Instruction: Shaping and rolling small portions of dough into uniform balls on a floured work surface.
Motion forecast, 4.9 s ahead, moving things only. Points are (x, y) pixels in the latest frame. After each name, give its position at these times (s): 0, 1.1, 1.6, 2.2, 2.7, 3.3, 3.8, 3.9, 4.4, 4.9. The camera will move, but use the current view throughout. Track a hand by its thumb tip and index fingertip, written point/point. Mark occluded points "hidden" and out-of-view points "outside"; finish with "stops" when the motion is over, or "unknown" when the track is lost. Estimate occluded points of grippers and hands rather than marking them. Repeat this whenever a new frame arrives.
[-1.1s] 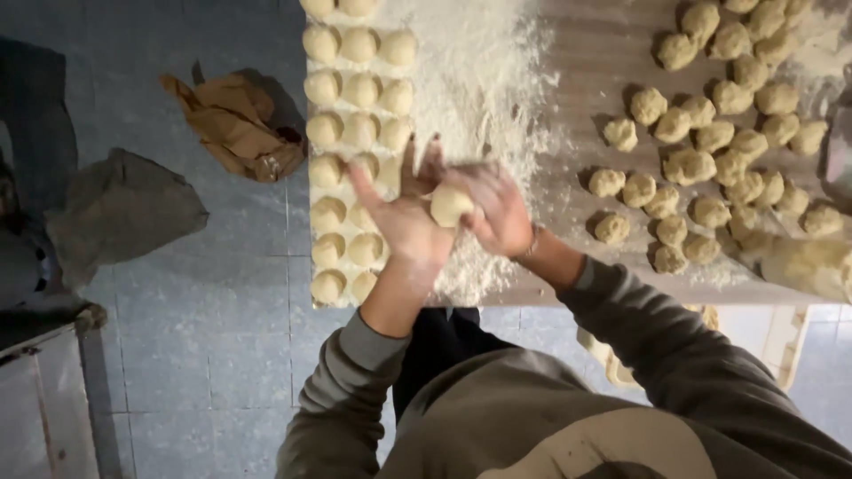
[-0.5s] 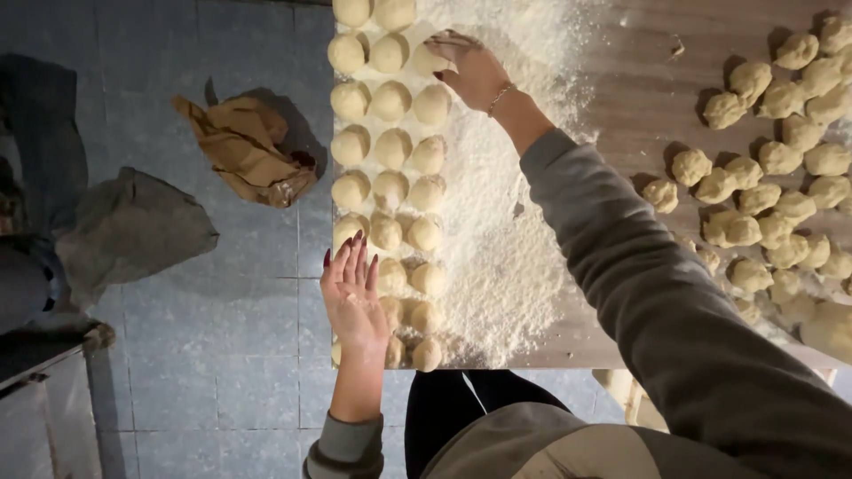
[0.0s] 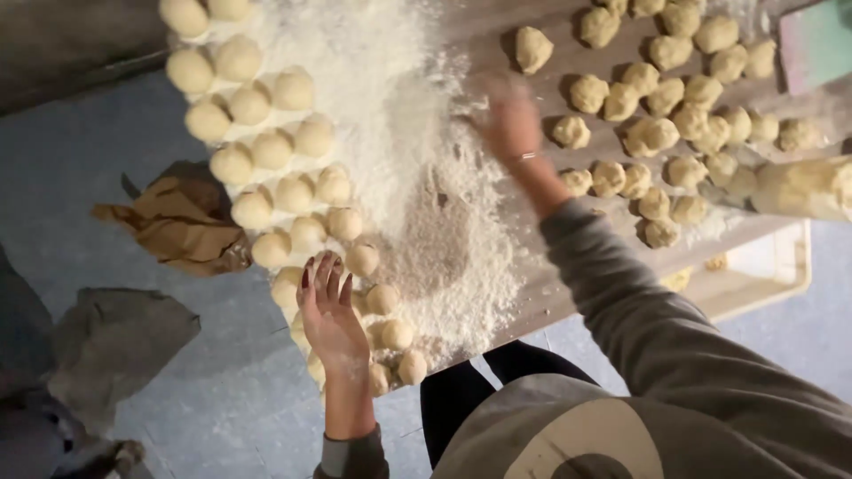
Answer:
dough ball: hidden (566, 283) (607, 314) (607, 322) (602, 317) (615, 335) (628, 346) (639, 361) outside (704, 460)
left hand: (306, 286)/(312, 261) (546, 264)/(555, 258) (592, 305)/(596, 294) (603, 328)/(604, 310) (586, 317)/(592, 307) (596, 330)/(592, 315) (596, 335)/(600, 326) (580, 322)/(589, 313) outside/(694, 419) outside
right hand: (463, 115)/(473, 81) (585, 312)/(578, 282) (623, 341)/(619, 323) (620, 326)/(614, 314) (612, 332)/(617, 327) (623, 366)/(637, 326) (636, 384)/(657, 342) (683, 441)/(704, 375) outside/(725, 472) outside

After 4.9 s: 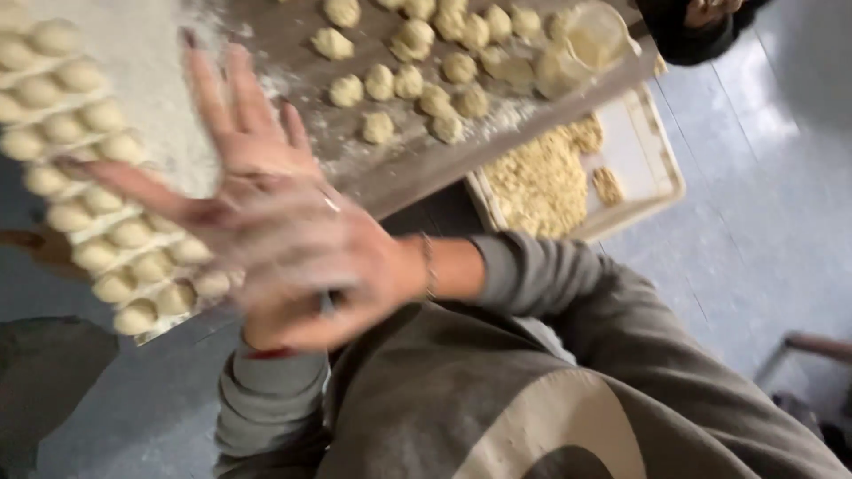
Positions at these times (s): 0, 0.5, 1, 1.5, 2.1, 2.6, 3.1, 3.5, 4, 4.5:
dough ball: (354, 224) (343, 196) (426, 156) (353, 226) (260, 243) (202, 115) (197, 82) (175, 85) (187, 78) (184, 63)
left hand: (59, 197)/(234, 35) (133, 142)/(256, 69) (212, 125)/(249, 73) (226, 171)/(302, 72) (188, 226)/(236, 158) (3, 314)/(49, 219) (23, 461)/(64, 352) (47, 382)/(125, 285) (84, 355)/(160, 273) (94, 350)/(168, 275)
right hand: (303, 299)/(267, 274) (319, 233)/(314, 154) (476, 131)/(432, 102) (316, 252)/(298, 191) (275, 266)/(256, 241) (216, 135)/(213, 94) (216, 92)/(205, 72) (199, 103)/(197, 92) (207, 96)/(197, 65) (235, 96)/(242, 67)

